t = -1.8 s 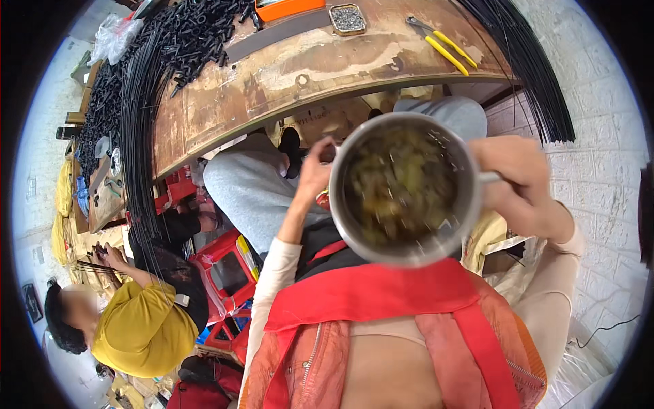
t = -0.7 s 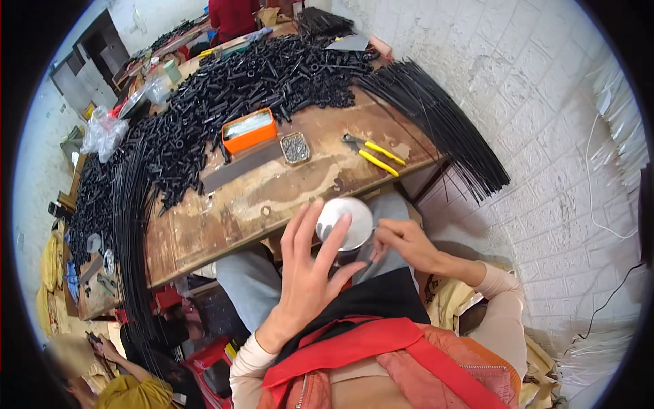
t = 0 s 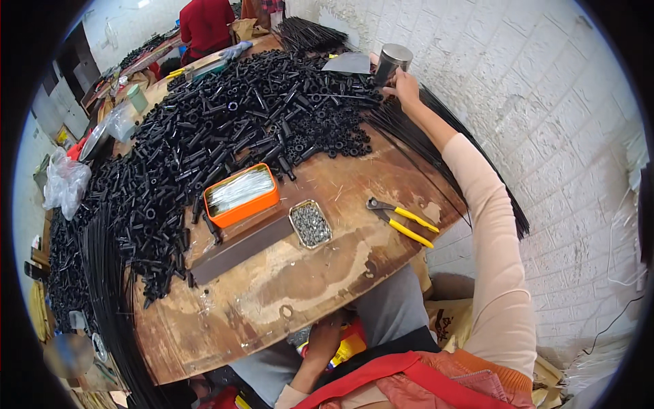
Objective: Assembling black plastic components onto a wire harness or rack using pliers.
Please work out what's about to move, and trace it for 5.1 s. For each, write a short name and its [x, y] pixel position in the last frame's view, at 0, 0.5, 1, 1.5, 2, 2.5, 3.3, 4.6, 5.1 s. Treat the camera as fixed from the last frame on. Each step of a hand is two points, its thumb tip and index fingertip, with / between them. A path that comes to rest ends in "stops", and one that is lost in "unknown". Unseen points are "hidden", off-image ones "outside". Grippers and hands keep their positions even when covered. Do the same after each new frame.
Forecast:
bundle of thin black ribs: hidden hidden hidden hidden [453, 148] [462, 100] [291, 316] outside [261, 398]
left hand: [340, 333]/[340, 316] [335, 341]/[334, 322] [318, 315]/[317, 302] [313, 369]/[315, 357] [351, 364]/[353, 355] [363, 359]/[365, 351] [332, 367]/[345, 335] outside/[317, 401] [278, 399]/[273, 381]
right hand: [394, 68]/[390, 79] [391, 70]/[392, 75] [415, 66]/[410, 70] [439, 151]/[445, 143] [446, 148]/[448, 147] [475, 107]/[479, 111] [286, 183]/[275, 238] outside/[258, 379] outside/[355, 407]

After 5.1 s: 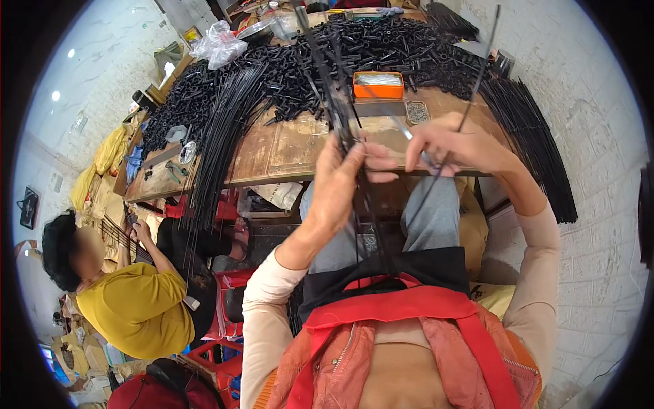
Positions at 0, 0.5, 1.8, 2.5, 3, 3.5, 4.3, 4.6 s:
bundle of thin black ribs: [349, 143] [382, 128] [391, 142] [371, 156] [374, 145] [395, 141] [383, 173] [374, 153]
left hand: [362, 145]/[366, 134] [392, 140]/[402, 128] [384, 116]/[408, 122] [352, 106]/[377, 115] [359, 141]/[361, 125] [376, 153]/[401, 159] [359, 117]/[388, 130] [348, 132]/[352, 128]
right hand: [423, 135]/[412, 159] [406, 54]/[399, 56] [389, 52]/[361, 61] [368, 188]/[361, 185] [367, 169]/[361, 161] [388, 129]/[376, 127] [384, 206]/[376, 205] [373, 172]/[366, 168]

